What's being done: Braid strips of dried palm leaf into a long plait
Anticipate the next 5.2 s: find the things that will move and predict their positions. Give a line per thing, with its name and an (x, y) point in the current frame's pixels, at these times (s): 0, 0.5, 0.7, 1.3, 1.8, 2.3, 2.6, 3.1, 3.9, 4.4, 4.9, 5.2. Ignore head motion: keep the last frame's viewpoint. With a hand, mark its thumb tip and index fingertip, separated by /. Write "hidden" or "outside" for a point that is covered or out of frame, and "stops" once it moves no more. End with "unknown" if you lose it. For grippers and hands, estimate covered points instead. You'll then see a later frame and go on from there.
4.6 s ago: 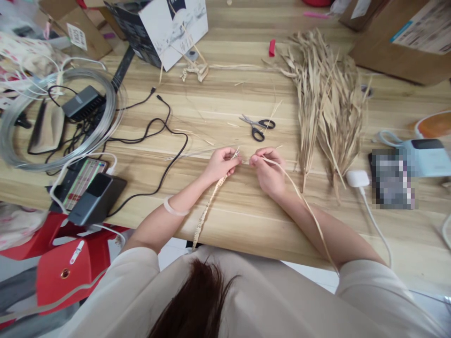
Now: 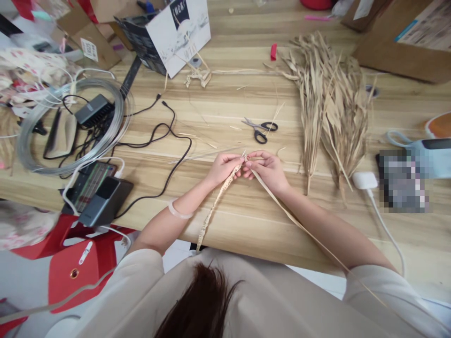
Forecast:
left hand: (247, 158)/(249, 163) (249, 159)/(246, 159) (249, 160)/(246, 158) (251, 162)/(247, 159) (249, 160)/(246, 159) (250, 165)/(246, 163) (247, 160)/(241, 158) stops
right hand: (246, 163)/(248, 157) (248, 158)/(252, 160) (248, 159)/(251, 157) (250, 157)/(250, 161) (252, 159)/(253, 160) (249, 161)/(253, 161) (254, 156)/(254, 153) (263, 149)/(265, 136) (254, 157)/(253, 156) (255, 157)/(253, 151) (253, 159)/(252, 157) (250, 162)/(248, 161)

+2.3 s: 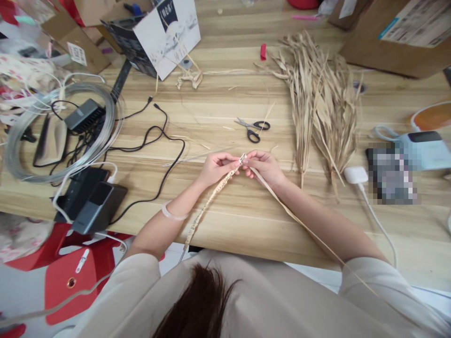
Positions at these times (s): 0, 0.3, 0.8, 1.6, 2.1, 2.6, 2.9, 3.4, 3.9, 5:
left hand: (243, 165)/(239, 163) (239, 160)/(235, 159) (238, 157)/(232, 155) (238, 160)/(234, 156) (232, 157)/(231, 155) (235, 161)/(233, 156) (236, 162)/(234, 157) (241, 165)/(239, 162) (235, 155)/(232, 159) (233, 154)/(232, 153)
right hand: (242, 161)/(246, 161) (246, 156)/(247, 153) (256, 148)/(257, 135) (247, 157)/(246, 156) (248, 156)/(246, 151) (246, 159)/(245, 157) (243, 162)/(242, 161) stops

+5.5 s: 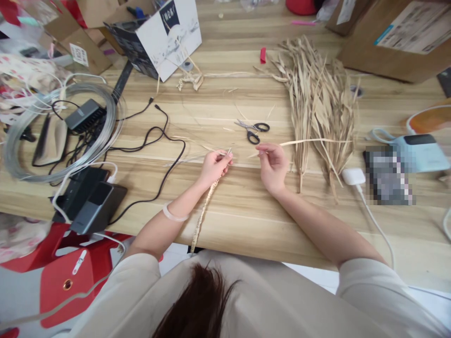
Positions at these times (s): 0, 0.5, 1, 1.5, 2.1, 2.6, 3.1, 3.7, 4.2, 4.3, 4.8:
left hand: (236, 154)/(231, 158) (233, 152)/(229, 156) (232, 153)/(228, 153) (232, 151)/(227, 154) (235, 152)/(229, 154) (235, 152)/(228, 154) (234, 152)/(228, 154) (241, 161)/(234, 160) (243, 164)/(242, 160) (244, 165)/(243, 162) (242, 166)/(241, 170)
right hand: (261, 151)/(258, 150) (259, 150)/(259, 151) (245, 162)/(242, 162) (243, 165)/(238, 166) (253, 152)/(251, 154) (257, 149)/(257, 150) (250, 154)/(254, 152) (239, 168)/(240, 157) (241, 160)/(247, 163) (242, 159)/(249, 163) (239, 164)/(246, 166)

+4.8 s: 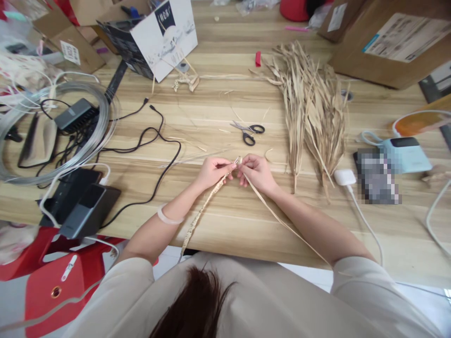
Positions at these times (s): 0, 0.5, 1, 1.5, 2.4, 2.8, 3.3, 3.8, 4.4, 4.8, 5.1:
left hand: (238, 167)/(237, 171) (240, 165)/(237, 170) (240, 172)/(238, 158) (240, 171)/(238, 160) (238, 167)/(234, 160) (237, 164)/(234, 158) (234, 157)/(230, 157) (240, 167)/(236, 163) (240, 167)/(236, 162) (239, 165)/(236, 162) (238, 159)/(235, 165)
right hand: (234, 165)/(242, 167) (240, 168)/(241, 169) (240, 169)/(242, 171) (238, 165)/(239, 165) (239, 166)/(234, 157) (239, 165)/(231, 162) (238, 165)/(234, 165) (237, 163)/(237, 166) (239, 162)/(239, 163) (237, 171)/(232, 167) (238, 175)/(231, 168)

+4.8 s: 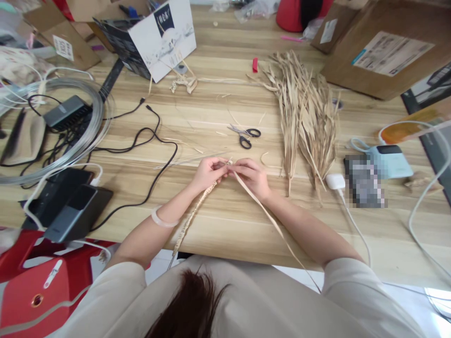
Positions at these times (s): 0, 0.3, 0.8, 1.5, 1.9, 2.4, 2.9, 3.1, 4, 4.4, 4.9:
black-handled scissors: (244, 134) (244, 134) (244, 134) (244, 134) (244, 134) (244, 134) (244, 134) (244, 134) (245, 143) (260, 138) (238, 149)
left hand: (235, 168)/(231, 165) (234, 162)/(231, 168) (233, 159)/(229, 167) (232, 158)/(227, 165) (232, 160)/(228, 166) (235, 161)/(231, 171) (234, 161)/(232, 169) (235, 161)/(232, 169) (230, 158)/(224, 164) stops
right hand: (233, 174)/(228, 169) (234, 177)/(227, 171) (234, 180)/(226, 172) (232, 181)/(227, 175) (232, 177)/(227, 174) (234, 176)/(227, 172) (235, 164)/(237, 169) (236, 164)/(237, 170) (249, 158)/(243, 159) (255, 152)/(263, 142) (241, 169)/(239, 156)

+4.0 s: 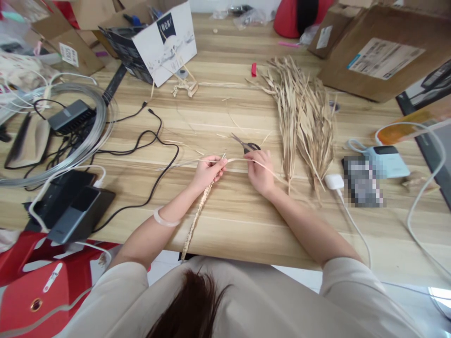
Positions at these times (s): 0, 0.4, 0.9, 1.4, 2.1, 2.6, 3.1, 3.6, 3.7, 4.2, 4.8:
black-handled scissors: (245, 145) (260, 140) (239, 150) (239, 155) (258, 147) (260, 146) (267, 152) (231, 165) (229, 166) (229, 168) (232, 165)
left hand: (231, 159)/(225, 165) (229, 157)/(223, 164) (229, 157)/(225, 162) (230, 159)/(228, 163) (228, 157)/(224, 160) (227, 156)/(225, 159) (223, 151)/(224, 157) (193, 139)/(226, 155) (189, 140)/(227, 152) (204, 145)/(227, 153) (221, 159)/(226, 152)
right hand: (250, 159)/(243, 160) (255, 153)/(263, 143) (241, 169)/(240, 157) (240, 162)/(240, 159) (259, 149)/(265, 147) (252, 154)/(259, 142) (251, 160)/(257, 147) (234, 172)/(231, 160) (233, 175)/(230, 161) (233, 176)/(229, 162) (236, 172)/(233, 159)

